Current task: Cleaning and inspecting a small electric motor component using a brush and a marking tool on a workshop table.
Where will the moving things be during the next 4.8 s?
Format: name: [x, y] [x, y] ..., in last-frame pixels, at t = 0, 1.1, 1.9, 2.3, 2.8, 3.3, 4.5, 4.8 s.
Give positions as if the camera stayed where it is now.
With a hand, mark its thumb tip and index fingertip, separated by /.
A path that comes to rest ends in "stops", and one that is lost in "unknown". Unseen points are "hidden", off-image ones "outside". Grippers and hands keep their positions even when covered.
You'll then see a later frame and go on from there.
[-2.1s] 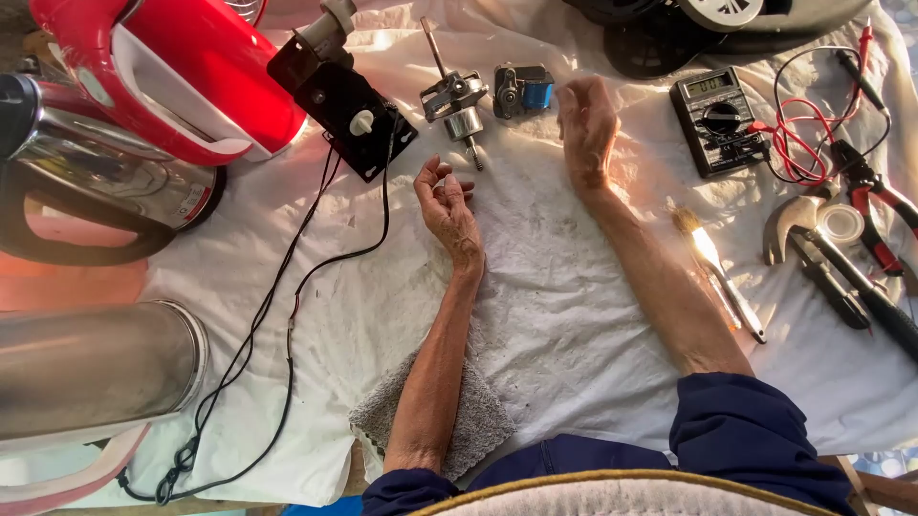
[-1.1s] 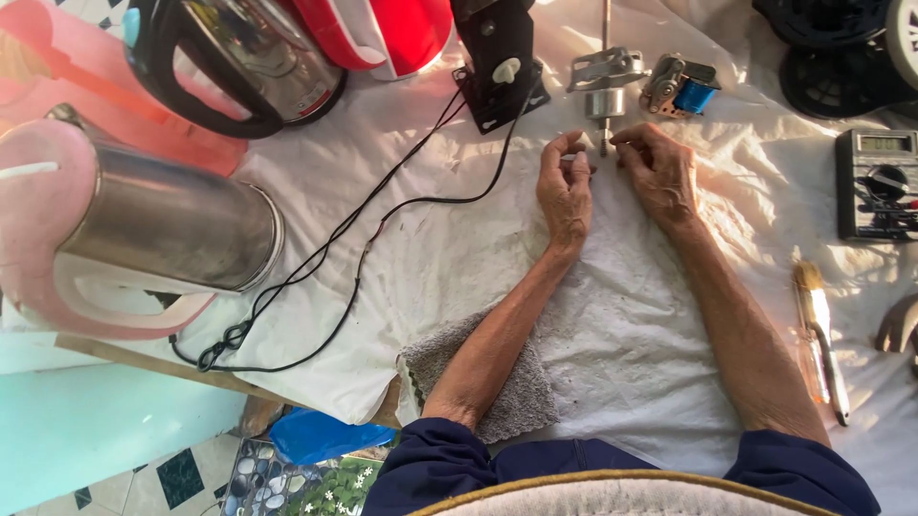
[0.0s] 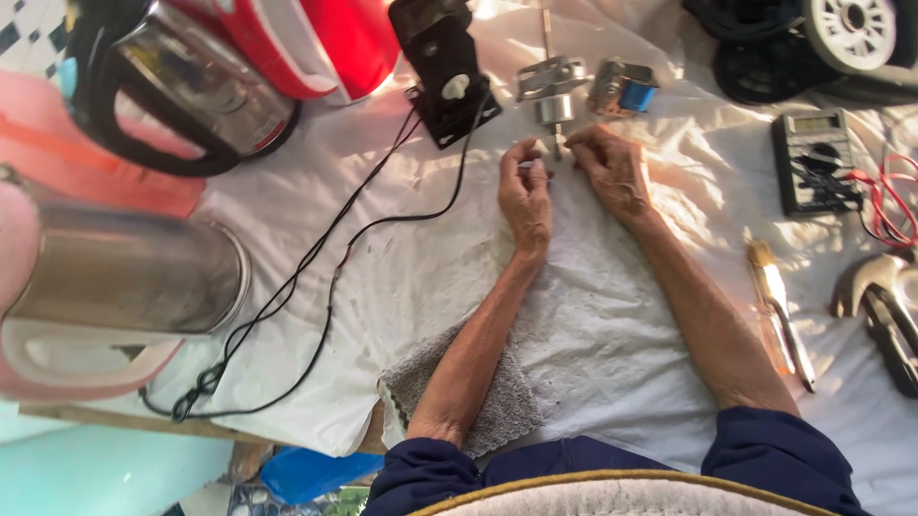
left hand: [534, 161]/[532, 141] [535, 163]/[536, 142] [537, 165]/[536, 144] [539, 162]/[537, 143] [538, 162]/[538, 144] [535, 163]/[535, 144] [518, 161]/[518, 143] [511, 160]/[514, 145]
right hand: [575, 145]/[567, 138] [583, 127]/[577, 128] [587, 129]/[580, 134] [586, 127]/[576, 133] [581, 130]/[574, 134] [581, 131]/[574, 134] [534, 104]/[541, 58] [539, 93]/[546, 64]

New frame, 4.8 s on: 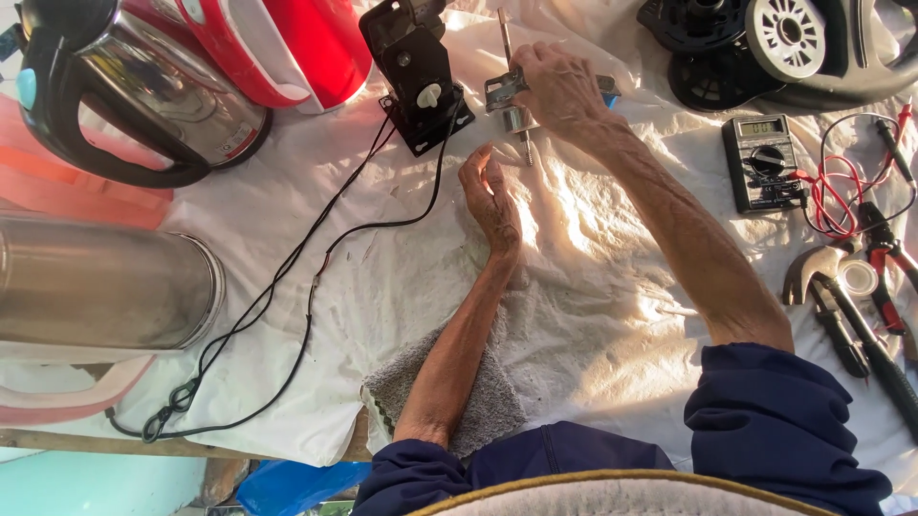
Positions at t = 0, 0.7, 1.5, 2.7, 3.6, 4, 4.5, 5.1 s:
metal motor rotor with shaft and bracket: [514, 95] [561, 200] [573, 210] stops
small paintbrush with dark handle: [760, 295] [760, 295] [760, 295] [646, 231] [643, 238] [644, 244] [647, 235] [669, 243]
left hand: [488, 163]/[490, 149] [519, 154]/[532, 143] [540, 169]/[543, 169] [538, 171]/[541, 173] stops
right hand: [512, 100]/[518, 72] [578, 205]/[563, 171] [754, 276]/[748, 265] [674, 244]/[672, 228] [636, 240]/[643, 240] [642, 239]/[646, 247] [643, 233]/[647, 236] [643, 233]/[643, 233]

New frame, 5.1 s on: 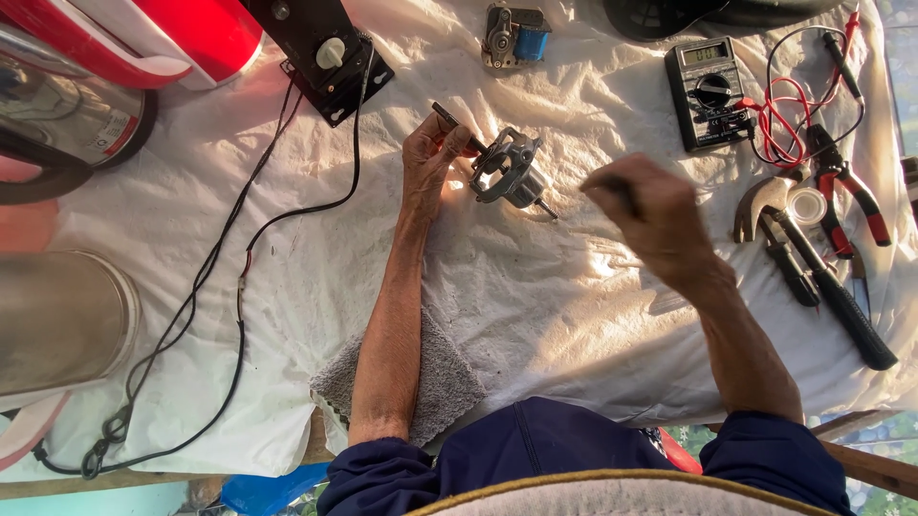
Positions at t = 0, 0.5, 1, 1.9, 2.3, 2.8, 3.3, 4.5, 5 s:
small paintbrush with dark handle: [614, 193] [603, 224] [616, 209] [611, 161] [604, 171] [601, 173] [603, 166] [623, 197] [629, 183]
right hand: [586, 186]/[586, 186] [548, 216]/[558, 206] [563, 205]/[571, 191] [583, 163]/[603, 157] [582, 179]/[579, 170] [579, 179]/[577, 174] [577, 171]/[574, 172] [552, 206]/[565, 196] [565, 189]/[578, 180]

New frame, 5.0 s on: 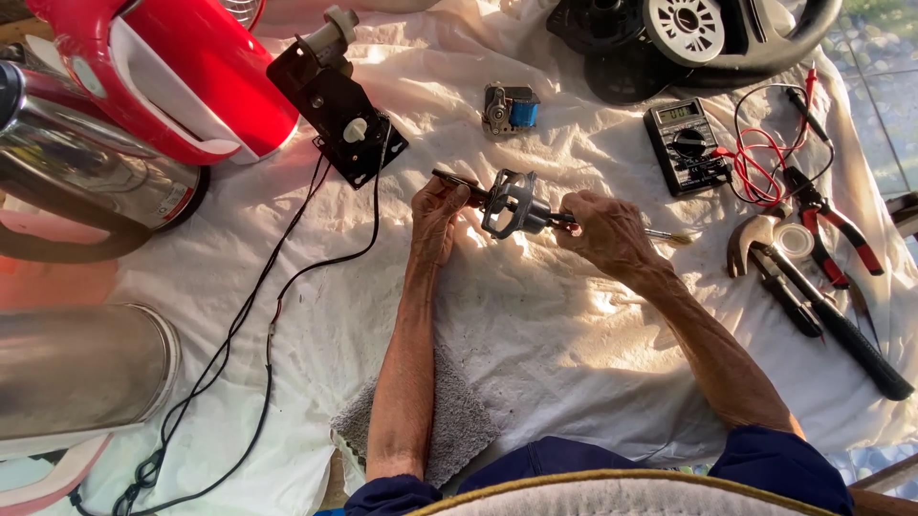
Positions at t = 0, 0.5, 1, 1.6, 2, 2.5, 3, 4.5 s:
small paintbrush with dark handle: [620, 226] [628, 200] [609, 179] [592, 189] [606, 190] [587, 143] [555, 157] [537, 167]
right hand: [562, 234]/[574, 226] [608, 189]/[618, 205] [632, 147]/[617, 168] [605, 160]/[601, 179] [622, 154]/[617, 180] [576, 140]/[583, 131] [544, 155]/[544, 154] [531, 159]/[535, 158]

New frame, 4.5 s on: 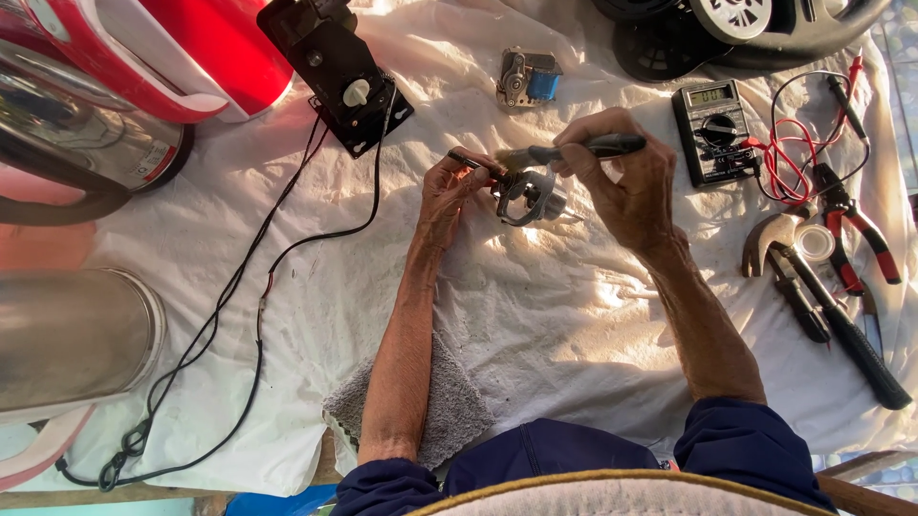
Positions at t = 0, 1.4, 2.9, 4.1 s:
small paintbrush with dark handle: [567, 151] [611, 138] [645, 185] [631, 220]
right hand: [560, 142]/[564, 140] [612, 103]/[614, 115] [664, 166]/[664, 177] [582, 210]/[586, 200]

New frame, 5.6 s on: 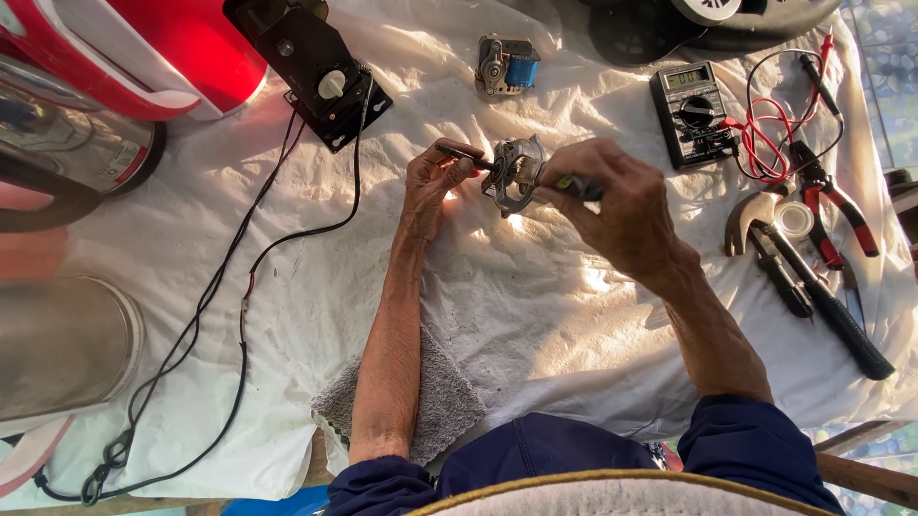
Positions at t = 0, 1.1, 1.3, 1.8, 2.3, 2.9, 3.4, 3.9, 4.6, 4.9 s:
small paintbrush with dark handle: [559, 183] [539, 197] [539, 193] [557, 181] [574, 161] [599, 161] [617, 140] stops
right hand: [546, 185]/[550, 178] [518, 204]/[521, 199] [528, 198]/[530, 194] [535, 188]/[543, 182] [555, 158]/[565, 160] [575, 159]/[590, 157] [597, 133]/[614, 130] [587, 137]/[599, 135] stops

